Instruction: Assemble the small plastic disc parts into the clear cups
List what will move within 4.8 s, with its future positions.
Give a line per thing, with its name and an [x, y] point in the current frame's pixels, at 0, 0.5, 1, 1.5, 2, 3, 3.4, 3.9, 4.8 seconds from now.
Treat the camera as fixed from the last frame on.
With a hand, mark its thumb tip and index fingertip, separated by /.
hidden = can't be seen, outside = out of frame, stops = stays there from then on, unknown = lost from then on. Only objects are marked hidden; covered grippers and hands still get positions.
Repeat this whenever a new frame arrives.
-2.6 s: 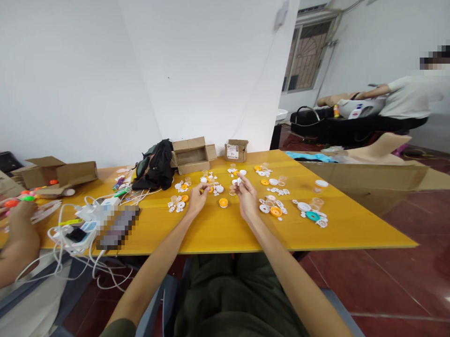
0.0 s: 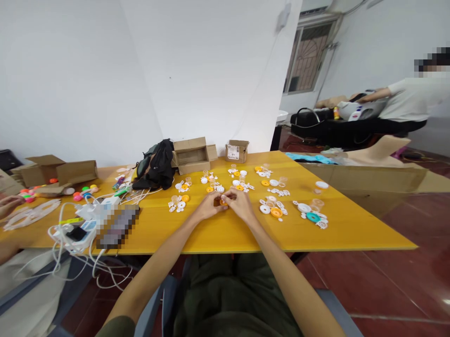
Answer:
clear plastic cup: hidden hidden hidden hidden [234, 189] [225, 199] stops
right hand: [222, 198]/[222, 199] [222, 198]/[220, 201] [223, 198]/[221, 202] [223, 197]/[220, 200] [235, 190]/[232, 188] [226, 199]/[220, 200] [225, 199]/[222, 201] [228, 199]/[222, 201] [224, 196]/[227, 199]

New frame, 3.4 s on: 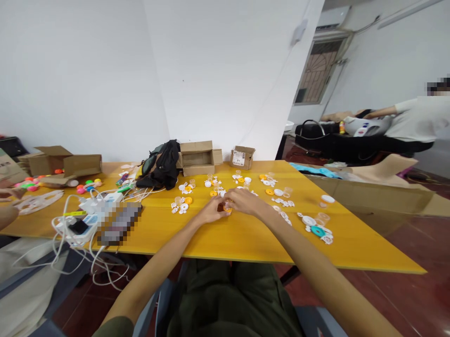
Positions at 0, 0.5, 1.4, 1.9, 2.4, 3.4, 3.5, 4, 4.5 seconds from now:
orange and white round lid: [228, 210] [228, 210] [225, 205] [226, 205] [226, 205] [226, 203] stops
left hand: [230, 214]/[228, 209] [232, 214]/[230, 208] [232, 212]/[228, 206] [233, 212]/[228, 207] [232, 211]/[229, 207] [230, 208]/[230, 204] [230, 208]/[230, 204] [228, 201]/[227, 201] [225, 197]/[223, 203]

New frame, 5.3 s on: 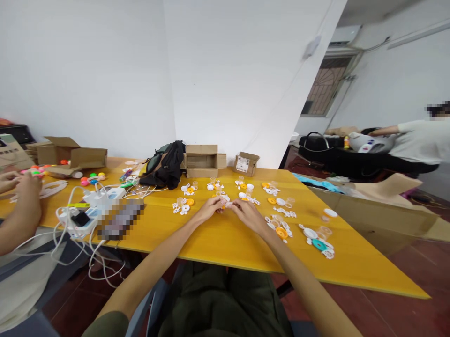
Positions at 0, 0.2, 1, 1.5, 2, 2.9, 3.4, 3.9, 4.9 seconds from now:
right hand: [226, 205]/[230, 211] [225, 207]/[227, 206] [227, 205]/[229, 214] [225, 206]/[227, 207] [225, 206]/[227, 210] [222, 209]/[221, 203] [223, 207]/[223, 205] [224, 205]/[224, 208] [226, 199]/[229, 212]

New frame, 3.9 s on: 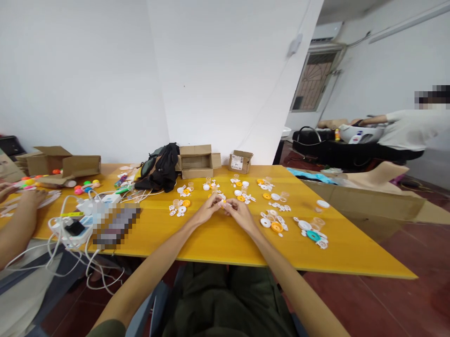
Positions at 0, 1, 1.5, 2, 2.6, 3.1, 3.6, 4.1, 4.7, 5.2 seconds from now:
orange and white round lid: [224, 202] [225, 205] [224, 202] [225, 204] [254, 188] [291, 199] [337, 212] stops
clear plastic cup: hidden hidden hidden hidden [253, 194] [278, 201] [305, 209] [334, 217] stops
orange plastic disc: [276, 227] [276, 227] [276, 227] [276, 227] [276, 227] [276, 227] [276, 227] hidden hidden [234, 225]
white plastic disc: [265, 222] [265, 222] [265, 222] [265, 222] [265, 222] [265, 222] [265, 222] [265, 221] [247, 224] [225, 222]
bunch of small white plastic parts: [273, 216] [273, 216] [273, 216] [273, 216] [273, 216] [273, 216] [273, 216] [270, 213] [246, 215] [241, 216]
right hand: [220, 204]/[221, 207] [222, 198]/[226, 211] [221, 199]/[224, 210] [222, 199]/[223, 212] [251, 189]/[251, 186] unknown

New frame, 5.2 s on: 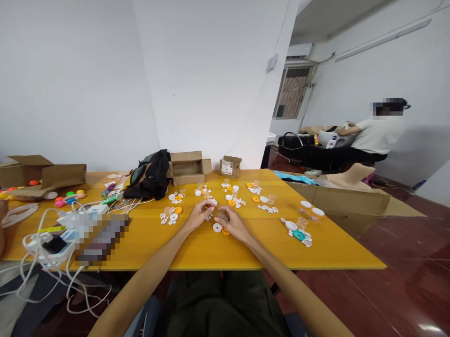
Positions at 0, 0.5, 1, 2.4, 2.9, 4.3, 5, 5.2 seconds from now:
orange plastic disc: [226, 230] [226, 228] [226, 228] [226, 228] [226, 228] [229, 221] [240, 222] [232, 222]
clear plastic cup: hidden [226, 214] [231, 206] hidden hidden hidden [235, 211] hidden
left hand: [215, 208]/[216, 208] [220, 223]/[220, 213] [226, 230]/[229, 226] [208, 217]/[215, 215] [216, 220]/[216, 222] [215, 220]/[218, 224] [220, 221]/[217, 223] [220, 219]/[216, 221]
right hand: [214, 219]/[215, 213] [222, 209]/[222, 211] [232, 203]/[230, 207] [231, 220]/[227, 222] [234, 217]/[231, 220] [228, 223]/[227, 220] [238, 223]/[236, 221] [230, 225]/[227, 220]

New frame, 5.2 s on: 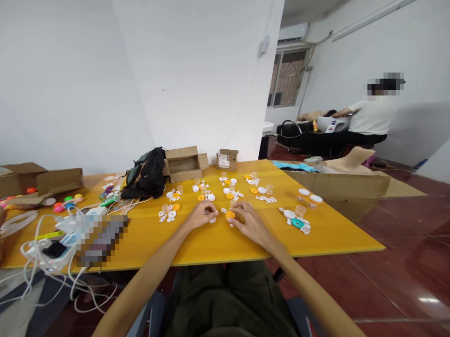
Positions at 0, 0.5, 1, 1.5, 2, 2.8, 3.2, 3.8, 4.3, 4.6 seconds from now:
left hand: [218, 213]/[215, 215] [215, 211]/[213, 210] [213, 211]/[213, 210] [211, 210]/[212, 209] [211, 211]/[211, 211] [210, 217]/[215, 215] [207, 214]/[213, 212] [218, 217]/[218, 219] [217, 218]/[217, 221] [214, 213]/[216, 215]
right hand: [229, 218]/[226, 214] [221, 221]/[219, 217] [228, 219]/[226, 216] [220, 220]/[216, 213] [216, 223]/[215, 221] [221, 217]/[218, 216] [215, 218]/[213, 217] [226, 218]/[222, 214] [228, 218]/[227, 216] [227, 218]/[227, 217]

